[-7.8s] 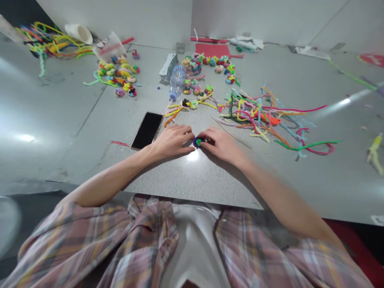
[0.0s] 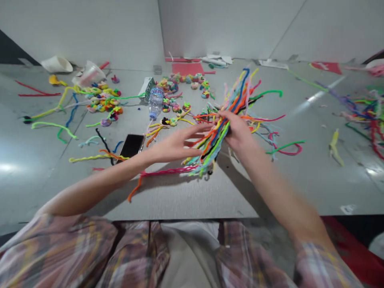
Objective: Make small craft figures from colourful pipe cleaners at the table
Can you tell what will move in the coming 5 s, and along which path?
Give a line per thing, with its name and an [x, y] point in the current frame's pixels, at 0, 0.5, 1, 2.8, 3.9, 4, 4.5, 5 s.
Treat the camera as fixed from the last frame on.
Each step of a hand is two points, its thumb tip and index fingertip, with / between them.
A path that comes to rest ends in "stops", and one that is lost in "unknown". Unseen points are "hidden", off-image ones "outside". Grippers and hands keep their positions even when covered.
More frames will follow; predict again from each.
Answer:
large bunch of colourful pipe cleaners: [221, 128] [229, 120] [224, 120] [229, 119] [230, 105] [230, 105] [234, 110] [234, 110]
small handful of orange, yellow, black and mint pipe cleaners: [111, 156] [125, 163] [131, 165] [73, 124] [71, 121] stops
pale lilac pipe cleaner: hidden hidden [213, 128] [216, 114] [216, 114] [216, 114] [215, 114] [223, 102]
left hand: [204, 154]/[218, 129] [148, 170]/[147, 158] [145, 171]/[148, 172] [82, 127]/[76, 120] [178, 161]/[180, 161] [178, 161]/[179, 161] [176, 158]/[177, 157] [177, 159]/[179, 157]
right hand: [215, 111]/[220, 113] [216, 118]/[225, 110] [232, 126]/[231, 106] [234, 163]/[230, 147] [228, 108]/[232, 97] [228, 108]/[230, 98] [228, 127]/[225, 128] [228, 121]/[224, 120]

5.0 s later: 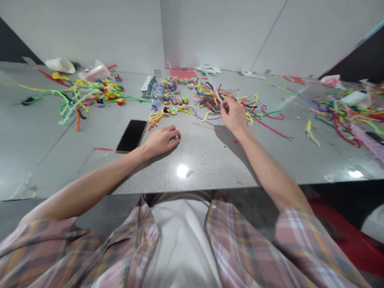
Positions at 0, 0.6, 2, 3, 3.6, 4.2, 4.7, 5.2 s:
pale lilac pipe cleaner: [217, 94] [167, 137] [179, 146] [184, 136] [185, 133] [183, 134] [185, 135] [191, 132]
left hand: [179, 141]/[180, 140] [164, 121]/[167, 117] [172, 134]/[174, 119] [177, 140]/[183, 136] [184, 134]/[178, 141] [182, 130]/[172, 139] [184, 137]/[178, 144] [186, 142]/[186, 147]
right hand: [222, 108]/[219, 107] [185, 145]/[180, 144] [191, 127]/[187, 128] [186, 136]/[182, 138] [188, 133]/[185, 136] [189, 134]/[190, 142] [185, 140]/[188, 143] [199, 131]/[196, 135]

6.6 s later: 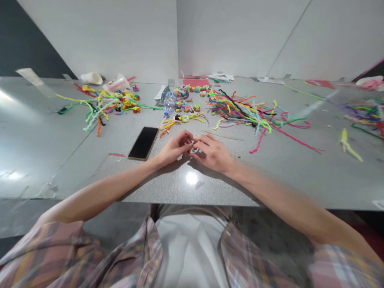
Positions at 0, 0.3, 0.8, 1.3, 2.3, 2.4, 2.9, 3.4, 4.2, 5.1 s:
pale lilac pipe cleaner: [193, 147] [194, 142] [192, 138] [198, 140] [201, 142] [201, 143] [204, 146] [196, 151] [194, 146] [199, 149]
left hand: [195, 145]/[192, 142] [196, 146]/[193, 145] [188, 137]/[186, 137] [193, 146]/[193, 146] [193, 149]/[196, 151] [193, 150]/[195, 152] [199, 160]/[197, 164] [196, 149]/[196, 141] [188, 142]/[191, 136] [201, 166]/[218, 165]
right hand: [190, 156]/[193, 153] [195, 149]/[193, 153] [202, 142]/[202, 146] [209, 132]/[210, 134] [214, 130]/[214, 133] [214, 131]/[214, 134] [209, 135]/[209, 137] [201, 147]/[202, 150] [205, 139]/[205, 142] [201, 137]/[205, 142]

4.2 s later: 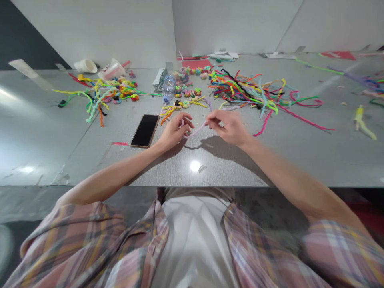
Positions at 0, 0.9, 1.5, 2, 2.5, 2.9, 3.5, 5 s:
left hand: [189, 127]/[192, 121] [203, 150]/[220, 148] [182, 130]/[193, 114] [191, 142]/[205, 124] [189, 136]/[200, 114] [193, 135]/[202, 125] [198, 138]/[204, 119] [198, 136]/[199, 130]
right hand: [206, 122]/[206, 126] [203, 121]/[207, 127] [204, 125]/[207, 130] [207, 119]/[212, 126] [201, 132]/[202, 137] [200, 132]/[202, 136] [199, 130]/[202, 135] [199, 136]/[196, 137]

